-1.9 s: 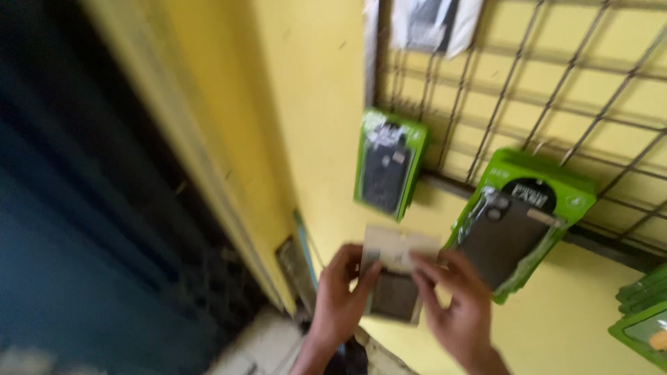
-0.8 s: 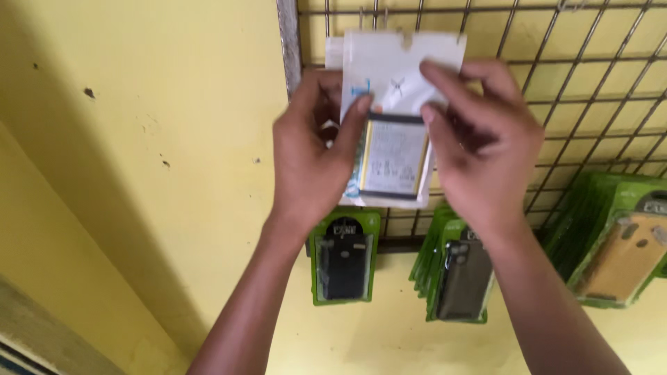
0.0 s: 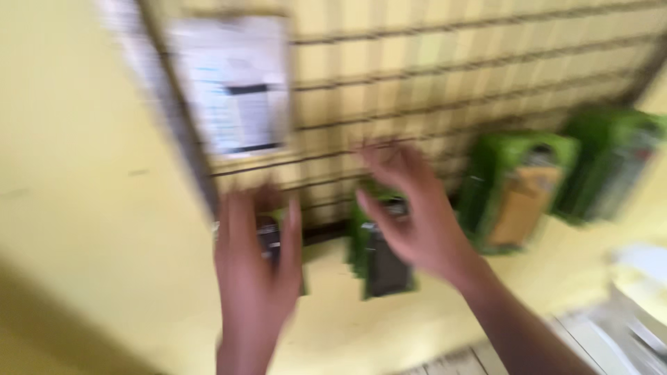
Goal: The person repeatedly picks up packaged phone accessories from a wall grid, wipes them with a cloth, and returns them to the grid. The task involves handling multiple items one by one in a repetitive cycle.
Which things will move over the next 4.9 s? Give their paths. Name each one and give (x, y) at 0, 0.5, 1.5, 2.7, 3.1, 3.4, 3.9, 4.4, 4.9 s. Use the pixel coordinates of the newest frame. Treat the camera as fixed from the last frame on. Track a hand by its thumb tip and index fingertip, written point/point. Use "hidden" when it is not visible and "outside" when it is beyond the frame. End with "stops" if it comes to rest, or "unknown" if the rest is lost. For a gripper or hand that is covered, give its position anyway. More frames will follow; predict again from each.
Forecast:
white battery packet marked X with teal lettering: hidden hidden outside (603, 317) (626, 315) outside outside outside outside
dark gray-brown cloth: hidden outside outside (625, 324) (651, 329) outside outside outside outside
left hand: (286, 226)/(269, 213) outside outside (606, 337)/(597, 337) (631, 336)/(614, 331) outside outside outside outside
right hand: (360, 197)/(357, 150) outside outside (643, 320)/(633, 319) outside/(656, 322) outside outside outside outside

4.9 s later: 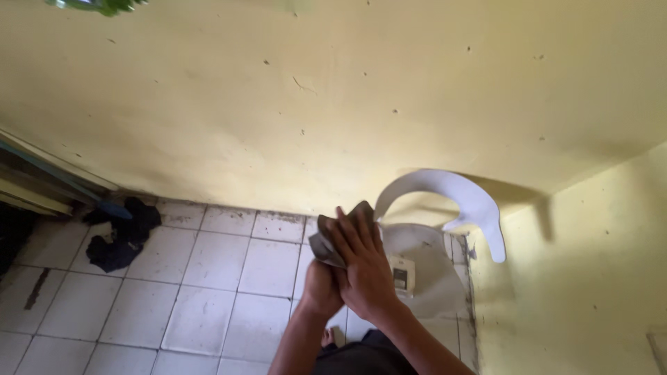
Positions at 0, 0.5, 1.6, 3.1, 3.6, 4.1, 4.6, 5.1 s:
white battery packet marked X with teal lettering: (335, 242) (354, 249) (280, 301) outside outside outside outside hidden
dark gray-brown cloth: (342, 235) (399, 264) (410, 285) stops
left hand: (332, 245)/(350, 230) (336, 241)/(356, 239) (281, 302)/(278, 297) outside outside outside outside (114, 263)/(127, 267)
right hand: (334, 257)/(329, 217) (414, 278)/(417, 266) (298, 278)/(285, 295) outside outside outside outside (157, 326)/(172, 318)

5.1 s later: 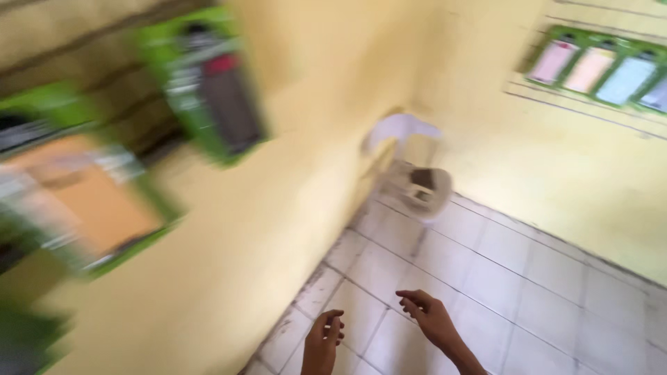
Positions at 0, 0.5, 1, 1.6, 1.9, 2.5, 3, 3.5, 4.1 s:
packet with black battery: (421, 194) (421, 194) (421, 194) (421, 194) (362, 176) (368, 177) (394, 136) (442, 60) (472, 47)
dark gray-brown cloth: (422, 177) (422, 177) (422, 177) (422, 177) (422, 177) (363, 151) (396, 101) (461, 15) (482, 8)
left hand: (338, 316)/(344, 311) (400, 213)/(400, 212) (389, 181)/(389, 182) (374, 190)/(366, 191) (369, 187)/(361, 189) (369, 180)/(364, 183) (397, 139)/(389, 140) (407, 115)/(403, 113) (416, 110)/(415, 107)
right hand: (405, 294)/(399, 288) (447, 205)/(442, 203) (431, 167)/(426, 167) (376, 178)/(375, 176) (371, 179)/(370, 179) (370, 170)/(372, 169) (406, 125)/(396, 113) (425, 80)/(411, 93) (419, 97)/(407, 93)

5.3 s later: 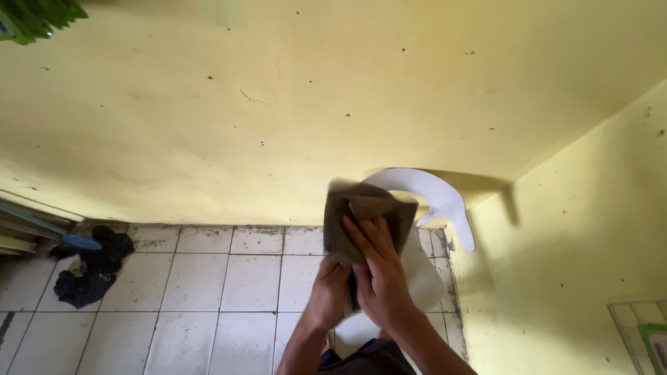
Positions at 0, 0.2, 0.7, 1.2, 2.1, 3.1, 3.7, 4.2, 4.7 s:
packet with black battery: (377, 268) (378, 271) hidden hidden (349, 242) (341, 223) (362, 272) (341, 288) (203, 310)
dark gray-brown cloth: (367, 224) (364, 213) (343, 219) (342, 218) (398, 228) (353, 255) (421, 254) (399, 272) (399, 272)
left hand: (349, 249)/(362, 239) (357, 269)/(375, 260) (353, 275)/(367, 253) (337, 268)/(352, 247) (327, 238)/(354, 233) (315, 212)/(354, 208) (350, 268)/(359, 268) (310, 299)/(338, 283) (188, 327)/(161, 315)
right hand: (359, 257)/(351, 226) (384, 222)/(377, 222) (350, 238)/(351, 207) (343, 249)/(333, 227) (419, 229)/(401, 215) (355, 294)/(343, 269) (419, 266)/(425, 259) (355, 282)/(351, 280) (214, 299)/(211, 302)

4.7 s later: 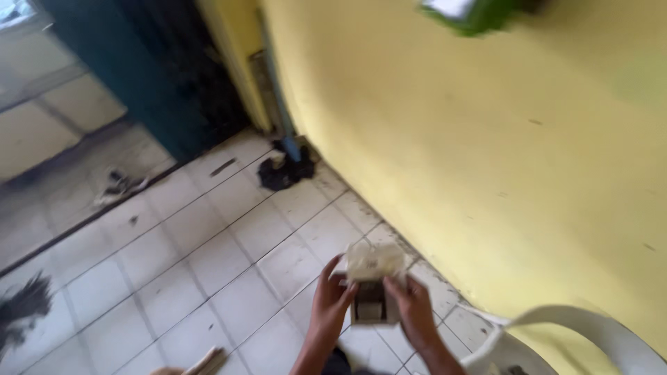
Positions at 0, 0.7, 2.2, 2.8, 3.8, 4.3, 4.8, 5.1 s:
packet with black battery: (374, 283) (233, 140) outside outside hidden hidden hidden hidden
packet with yellow battery: outside outside outside outside outside outside outside (510, 352)
left hand: (356, 286)/(341, 257) (215, 141)/(211, 132) outside outside (406, 255)/(422, 261) outside (494, 360)/(496, 345) (491, 355)/(487, 338)
right hand: (389, 284)/(380, 282) (253, 153)/(259, 160) outside outside (431, 346)/(445, 351) outside outside (500, 368)/(510, 363)

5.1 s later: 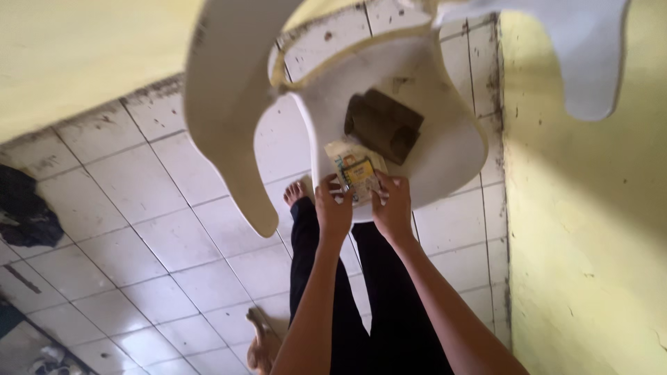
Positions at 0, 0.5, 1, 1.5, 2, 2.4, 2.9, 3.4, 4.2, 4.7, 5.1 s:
packet with yellow battery: (357, 173) (355, 166) (338, 173) (357, 315) hidden hidden hidden hidden hidden hidden outside
dark gray-brown cloth: (384, 125) (384, 125) (383, 106) (449, 185) outside (452, 289) (503, 373) hidden hidden (439, 272) (350, 201)
left hand: (352, 189)/(334, 175) (351, 178)/(334, 172) (342, 189)/(333, 189) (354, 301)/(348, 259) unknown
right hand: (371, 190)/(375, 171) (364, 189)/(375, 168) (373, 144)/(383, 124) (490, 256)/(487, 242) unknown

